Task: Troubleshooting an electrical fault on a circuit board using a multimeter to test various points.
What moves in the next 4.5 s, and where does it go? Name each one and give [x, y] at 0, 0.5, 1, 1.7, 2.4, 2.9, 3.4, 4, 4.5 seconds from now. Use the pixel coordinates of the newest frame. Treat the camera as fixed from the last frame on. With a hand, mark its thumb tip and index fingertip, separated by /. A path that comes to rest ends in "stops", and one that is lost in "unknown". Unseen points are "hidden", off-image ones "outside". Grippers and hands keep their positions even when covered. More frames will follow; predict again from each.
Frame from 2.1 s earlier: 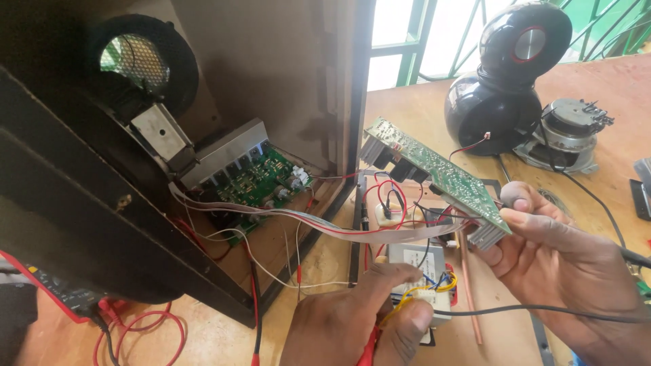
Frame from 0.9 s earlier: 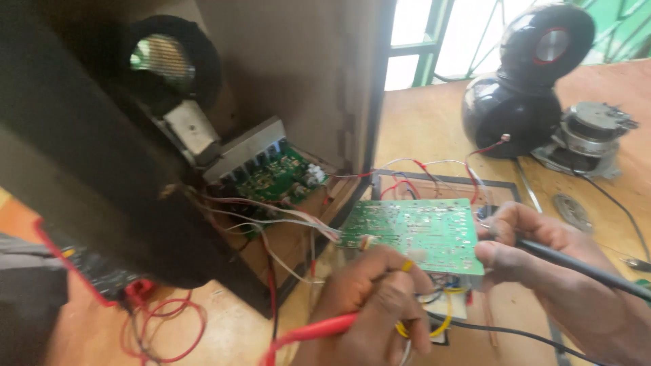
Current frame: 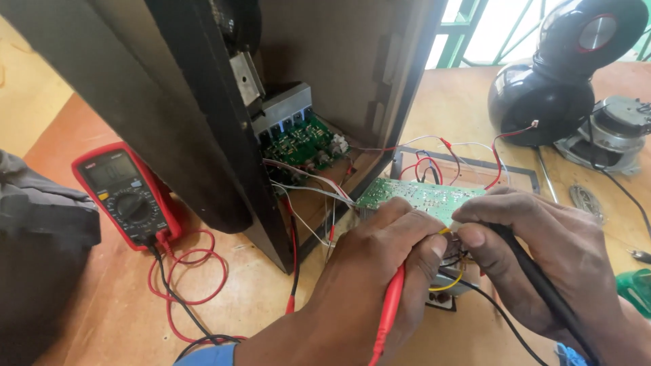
green and tan circuit board: [424, 202] [424, 202] [424, 202] [424, 202] [424, 202] [424, 202] [424, 202] [456, 179] [472, 176]
red multimeter probe: [392, 300] [394, 303] [397, 303] [337, 311] [358, 308] hidden hidden [350, 258] [350, 258]
black multimeter probe: [537, 277] [530, 277] [531, 279] hidden hidden [549, 281] [581, 238] hidden hidden
yellow wires with white connector: [453, 254] [453, 255] [456, 255] [596, 258] [522, 258] [476, 299] [428, 234] stops
left hand: [435, 239]/[441, 252] [436, 242]/[436, 256] [447, 244]/[456, 255] [393, 252]/[410, 249] [344, 265]/[362, 234] [462, 304]/[473, 297] [390, 234]/[358, 175] [398, 226]/[383, 182] [392, 227]/[375, 180]
right hand: [468, 231]/[463, 217] [467, 236]/[463, 226] [475, 237]/[469, 225] outside/[644, 249] [578, 231]/[538, 242] [492, 280]/[476, 284] [528, 196]/[511, 235] [512, 198]/[518, 183] [533, 201]/[542, 189]

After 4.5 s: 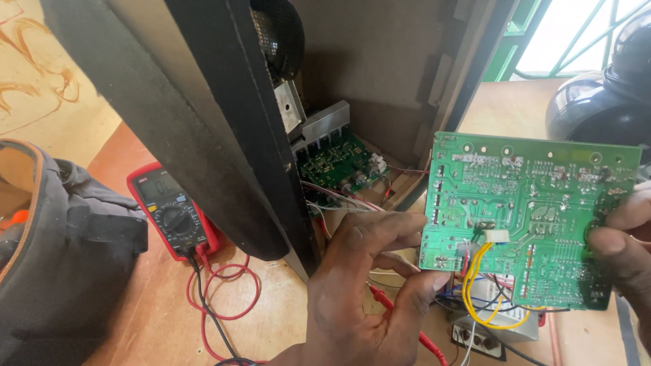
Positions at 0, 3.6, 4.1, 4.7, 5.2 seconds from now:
green and tan circuit board: [529, 216] [508, 343] [509, 348] [581, 335] [592, 338]
left hand: [434, 272]/[414, 216] [426, 298]/[453, 271] [426, 301]/[455, 272] [411, 302]/[444, 299] [410, 285]/[435, 277]

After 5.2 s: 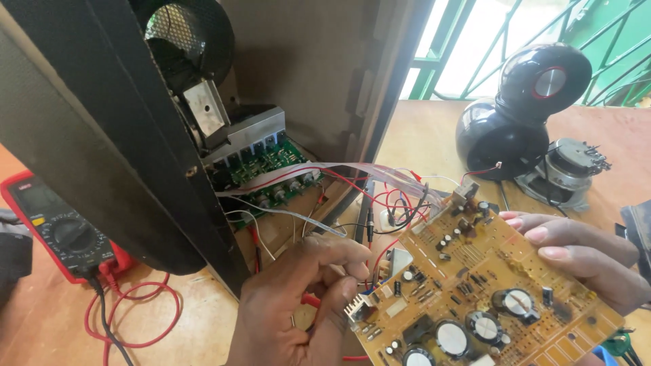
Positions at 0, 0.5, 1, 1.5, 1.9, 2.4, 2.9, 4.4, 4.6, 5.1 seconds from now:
green and tan circuit board: [480, 290] [479, 292] [478, 291] [482, 292] [430, 229] [398, 228] [391, 228] [386, 233] stops
black multimeter probe: hidden hidden hidden hidden [578, 304] [538, 222] [513, 215] hidden hidden hidden
left hand: [345, 268]/[367, 259] [345, 264]/[364, 253] [340, 263]/[360, 251] [342, 268]/[354, 252] [340, 264]/[351, 242] [358, 254]/[346, 212] [347, 248]/[340, 233] [340, 265]/[311, 220] [332, 275]/[314, 213] [362, 274]/[357, 282]
right hand: [571, 326]/[536, 249] [559, 271]/[529, 262] [572, 334]/[531, 260] [558, 323]/[518, 251] [506, 251]/[501, 240] [458, 237]/[456, 247] [451, 231]/[445, 235] outside/[414, 344] [398, 360]/[383, 343] outside/[389, 341]

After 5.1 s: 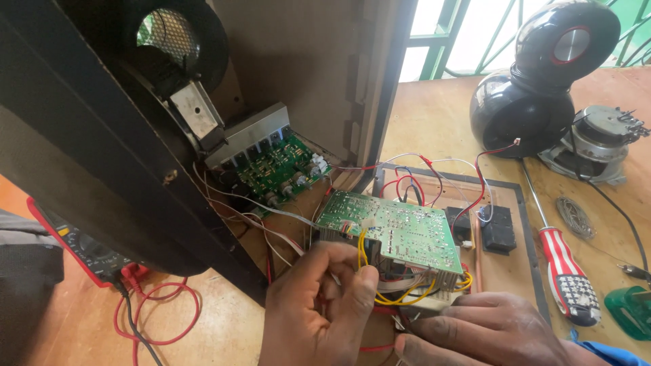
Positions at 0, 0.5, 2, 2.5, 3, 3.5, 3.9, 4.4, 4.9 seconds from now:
green and tan circuit board: [392, 230] [392, 230] [402, 225] [379, 227] [393, 214] [397, 217] [387, 213] [390, 208] [389, 221]
black multimeter probe: hidden [565, 295] [567, 294] [573, 337] [581, 343] hidden hidden hidden hidden
yellow wires with white connector: [363, 259] [424, 335] [389, 312] [403, 337] stops
left hand: [370, 270]/[367, 277] [416, 333]/[419, 340] [376, 284]/[401, 253] [437, 313]/[430, 300] [429, 325]/[418, 294] [393, 345]/[393, 319] [399, 310]/[391, 290] [375, 296]/[391, 290] [373, 309]/[384, 303]
right hand: [421, 363]/[403, 338] [515, 278]/[492, 247] [489, 255]/[510, 247] [479, 305]/[479, 278] [483, 305]/[489, 278] [479, 330]/[493, 286] [454, 302]/[470, 275] [456, 301]/[474, 271] unknown

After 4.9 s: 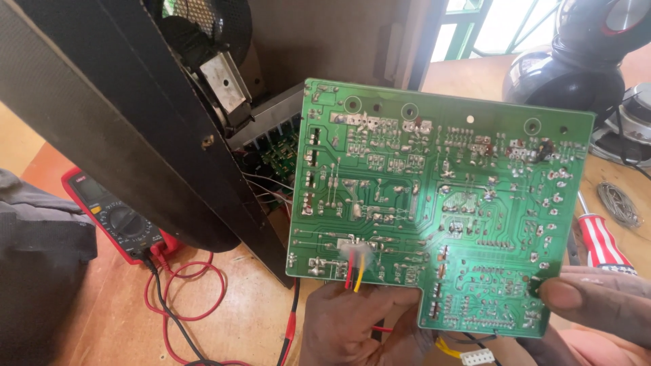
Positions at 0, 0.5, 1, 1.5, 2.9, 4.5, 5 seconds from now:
green and tan circuit board: [437, 205] [432, 197] [439, 189] [451, 173] [444, 214] [452, 212] [456, 219]
left hand: [407, 306]/[424, 301] [441, 301]/[429, 297] [441, 290]/[437, 298] [486, 305]/[485, 276] [468, 337]/[464, 306] [438, 365]/[446, 317] [489, 361]/[479, 327]

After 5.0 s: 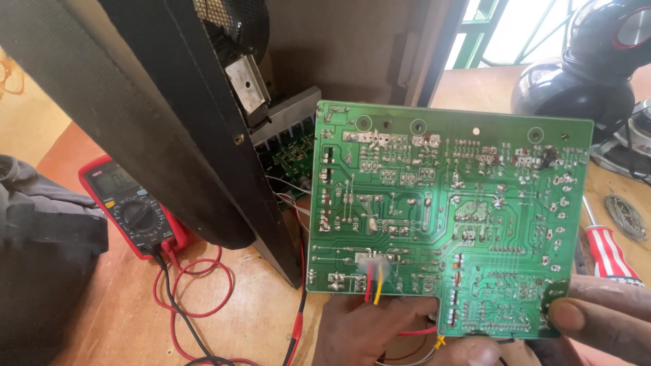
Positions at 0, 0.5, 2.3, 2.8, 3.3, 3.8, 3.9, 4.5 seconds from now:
green and tan circuit board: [448, 216] [441, 208] [449, 207] [447, 195] [463, 199] [458, 202] [458, 203] [449, 200]
black multimeter probe: hidden hidden hidden [632, 334] outside outside outside [641, 301]
left hand: [484, 349]/[473, 317] [487, 343]/[471, 307] outside [491, 305]/[471, 293] [515, 313]/[517, 305] [508, 324]/[501, 343] [505, 324]/[503, 329] [493, 319]/[473, 348]
right hand: [536, 364]/[561, 295] [544, 315]/[556, 249] [609, 349]/[614, 299] outside/[628, 304] outside/[614, 276] outside/[619, 273] outside/[614, 276] [630, 302]/[584, 273]

